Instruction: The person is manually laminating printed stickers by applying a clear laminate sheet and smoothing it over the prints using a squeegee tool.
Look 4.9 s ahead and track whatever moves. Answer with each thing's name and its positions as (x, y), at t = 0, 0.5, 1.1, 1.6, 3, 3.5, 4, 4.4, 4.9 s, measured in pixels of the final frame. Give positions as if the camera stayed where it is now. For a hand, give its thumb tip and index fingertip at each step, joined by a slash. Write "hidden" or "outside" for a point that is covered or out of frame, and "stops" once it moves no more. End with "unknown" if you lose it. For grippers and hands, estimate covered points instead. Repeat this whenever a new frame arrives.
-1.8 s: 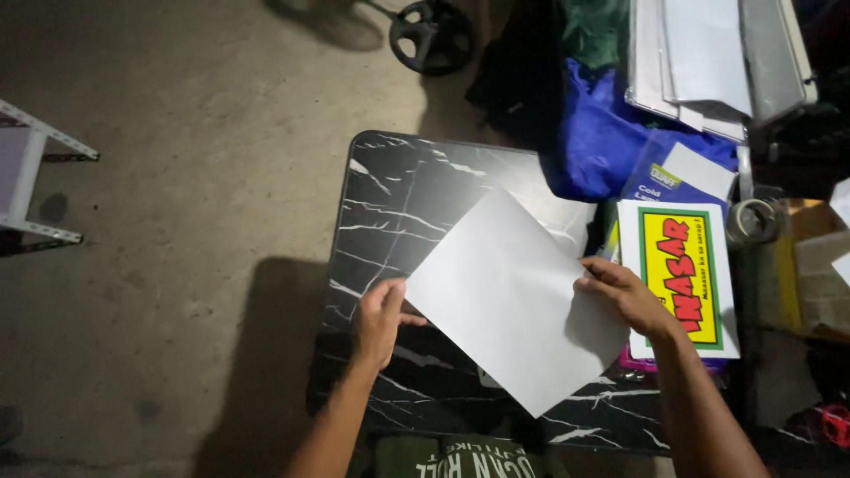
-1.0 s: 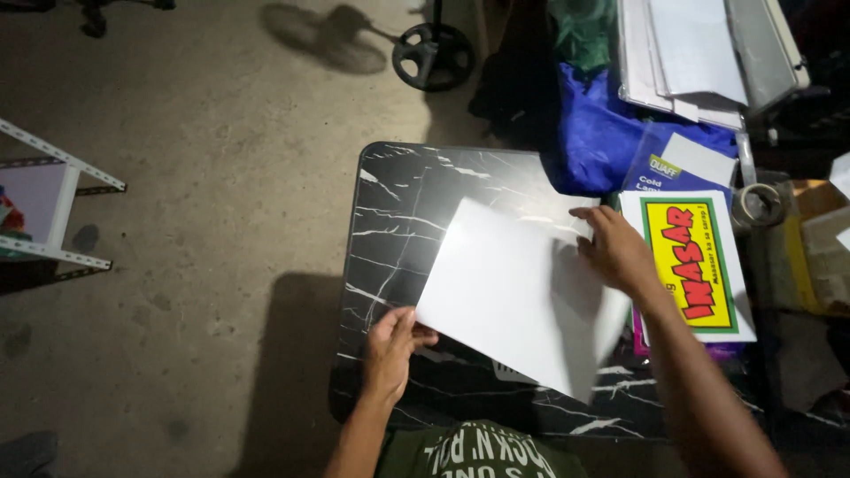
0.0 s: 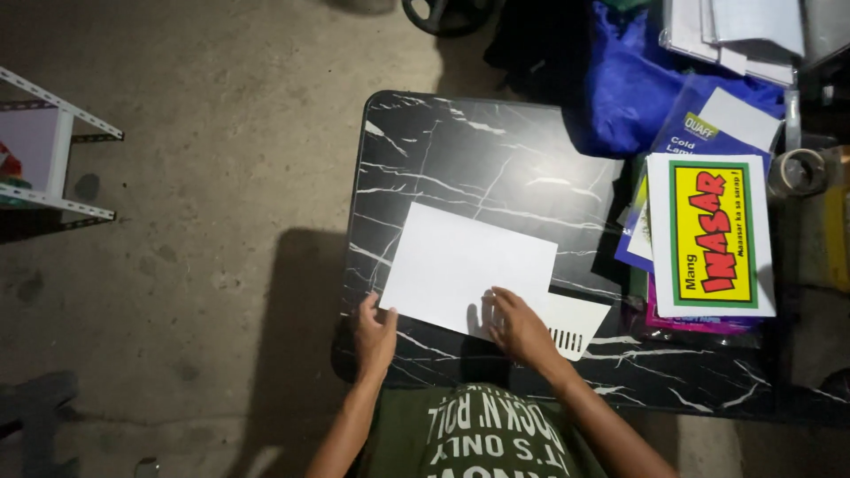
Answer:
laminate sheet with white backing: (467, 271) (486, 268) (500, 259) (490, 260) (484, 248) (496, 249) stops
left hand: (392, 308)/(375, 295) (427, 295)/(427, 293) (473, 302)/(479, 297) (471, 307)/(475, 305) (454, 266)/(461, 265) (471, 282)/(478, 283) (475, 300)/(476, 298) (475, 303)/(476, 305) (479, 307)/(480, 309)
right hand: (492, 327)/(488, 297) (475, 320)/(475, 300) (491, 312)/(487, 296) (483, 319)/(479, 304) (506, 257)/(500, 246) (487, 291)/(484, 282) (489, 308)/(484, 298) (487, 315)/(481, 307) (491, 314)/(485, 312)

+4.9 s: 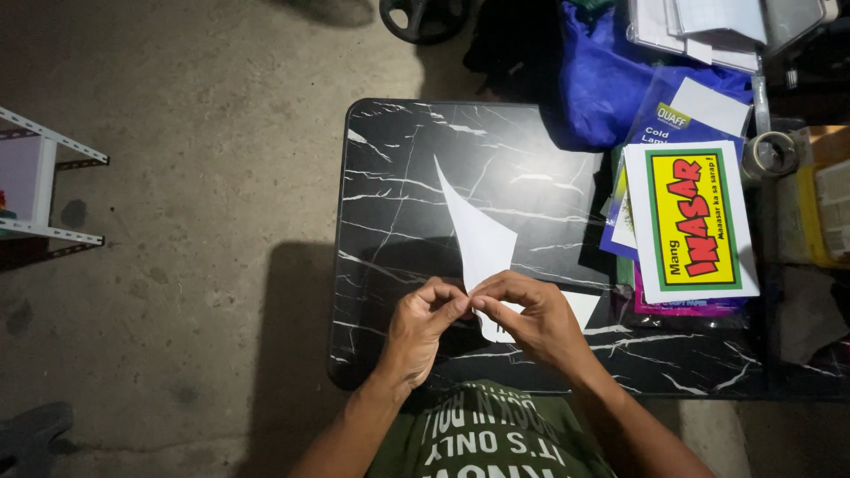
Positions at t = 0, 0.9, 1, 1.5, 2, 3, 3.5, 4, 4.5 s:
laminate sheet with white backing: (482, 242) (373, 209) (388, 192) (394, 248) (418, 250) (410, 254) stops
white slotted squeegee: (571, 312) (571, 312) (571, 312) (555, 318) (585, 340) stops
left hand: (466, 302)/(467, 304) (420, 272)/(416, 271) (452, 258)/(445, 259) (466, 270)/(463, 272) (478, 292)/(476, 293) (472, 278)/(466, 281) (482, 261)/(473, 264) (473, 249)/(469, 253) (464, 252)/(470, 233)
right hand: (479, 308)/(473, 307) (432, 276)/(430, 263) (457, 264)/(460, 253) (514, 324)/(525, 290) (490, 299)/(499, 290) (483, 286)/(488, 275) (485, 270)/(484, 244) (488, 269)/(488, 241) (490, 270)/(492, 241)

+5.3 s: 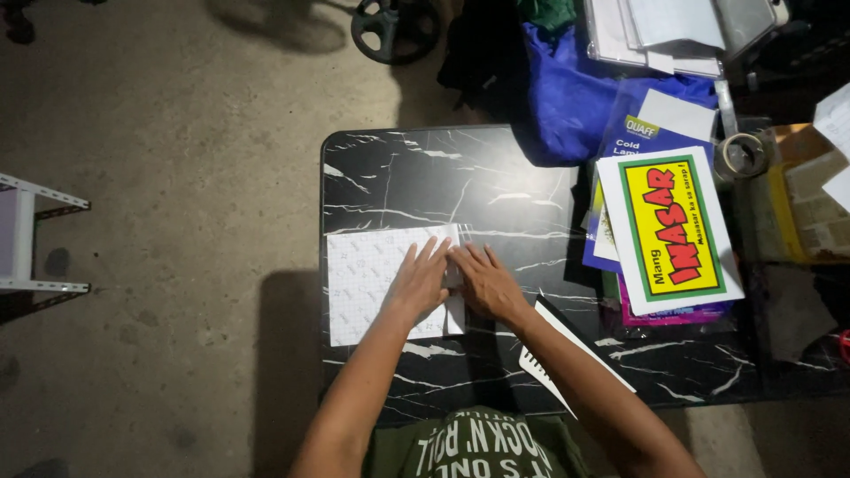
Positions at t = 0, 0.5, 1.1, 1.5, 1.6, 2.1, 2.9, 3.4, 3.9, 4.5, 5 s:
laminate sheet with white backing: (393, 283) (391, 281) (390, 283) (391, 283) (395, 284) (414, 294) (504, 288) (508, 315) (480, 313) (324, 336) (372, 357)
yellow and green Mang Inasar print: (671, 228) (671, 228) (671, 228) (671, 228) (671, 228) (671, 228) (651, 245) (644, 236) (664, 223) (482, 246) (437, 256)
left hand: (448, 295)/(447, 257) (450, 295)/(448, 256) (449, 296)/(452, 246) (456, 303)/(450, 253) (458, 310)/(450, 270) (469, 313)/(471, 299) (476, 339)/(482, 321) (464, 352)/(468, 331) (436, 349)/(438, 328) (232, 368)/(237, 369) (299, 343)/(305, 340)
right hand: (459, 286)/(453, 251) (452, 283)/(452, 232) (467, 327)/(457, 289) (475, 365)/(465, 331) (479, 361)/(474, 324) (536, 302)/(482, 303) (716, 256)/(729, 249) (702, 242)/(700, 242) (736, 228)/(741, 230) (543, 259)/(543, 253) (491, 279)/(497, 275)

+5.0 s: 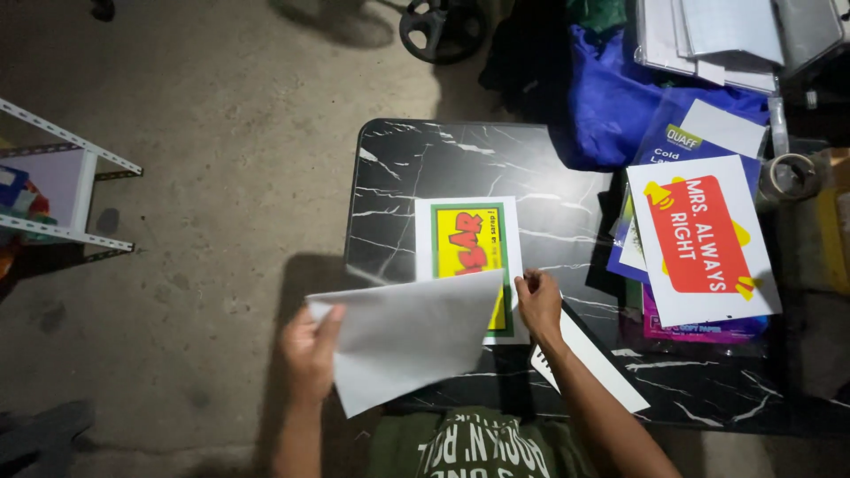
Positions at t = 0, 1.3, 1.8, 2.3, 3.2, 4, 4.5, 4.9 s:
laminate sheet with white backing: (405, 332) (471, 283) (471, 269) (472, 264) stops
yellow and green Mang Inasar print: (469, 250) (467, 154) stops
left hand: (338, 310)/(343, 309) (415, 216)/(415, 218) (416, 203)/(413, 207) (418, 197)/(413, 204) (418, 195)/(417, 203) (417, 195)/(414, 202) (458, 215)/(452, 191) (431, 218)/(424, 192)
right hand: (523, 276)/(528, 272) (523, 212)/(523, 216) (517, 197)/(519, 201) (518, 195)/(520, 200) (516, 197)/(521, 201) (459, 220)/(467, 193) (464, 218)/(466, 193) (452, 214)/(451, 192)

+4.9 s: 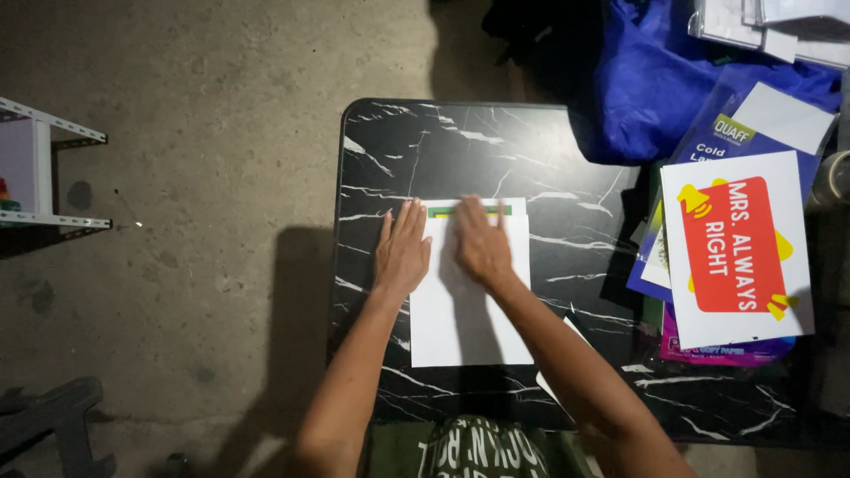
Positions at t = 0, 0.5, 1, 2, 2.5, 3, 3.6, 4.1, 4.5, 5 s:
laminate sheet with white backing: (469, 285) (469, 285) (470, 282) (465, 283) (464, 286) (448, 268) (445, 243) (480, 244) (479, 245) (485, 239)
yellow and green Mang Inasar print: (453, 210) (453, 210) (453, 210) (458, 211) (459, 215) (470, 207) (503, 312) (504, 332) (505, 332) (504, 322)
white slotted squeegee: (555, 378) (555, 378) (555, 378) (555, 378) (555, 378) (555, 378) (555, 378) (584, 409) (615, 385) (557, 385)
left hand: (429, 237)/(422, 206) (428, 239)/(422, 205) (428, 238)/(422, 203) outside unknown
right hand: (453, 233)/(452, 205) (506, 235)/(511, 204) (462, 239)/(469, 206) (498, 233)/(504, 205) (498, 225)/(502, 201) (508, 218)/(510, 216) (502, 330)/(511, 314) (540, 410)/(574, 358) (617, 361)/(619, 335) (559, 350)/(564, 325)

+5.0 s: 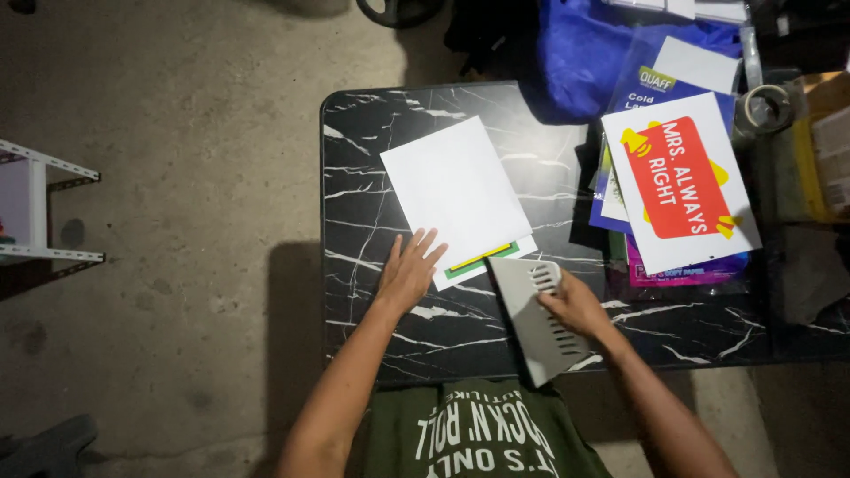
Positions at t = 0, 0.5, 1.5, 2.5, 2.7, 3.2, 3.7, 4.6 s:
yellow and green Mang Inasar print: (479, 260) (480, 260) (479, 259) (474, 263) (479, 261) (477, 274) (460, 280) hidden
white slotted squeegee: (538, 316) (544, 316) (525, 317) (579, 280) (589, 280) (563, 267) (467, 309) (478, 303)
left hand: (433, 267)/(446, 243) (430, 267)/(442, 242) (431, 267)/(443, 244) (424, 271)/(408, 251) (440, 257)/(406, 237) (456, 311)/(453, 277) (452, 351)/(455, 338) (423, 329)/(424, 330)
right hand: (540, 295)/(542, 274) (537, 293)/(543, 273) (526, 298)/(532, 284) (587, 279)/(589, 269) (605, 275)/(605, 267) (587, 302)/(577, 275) (462, 330)/(445, 302) (468, 327)/(457, 298)

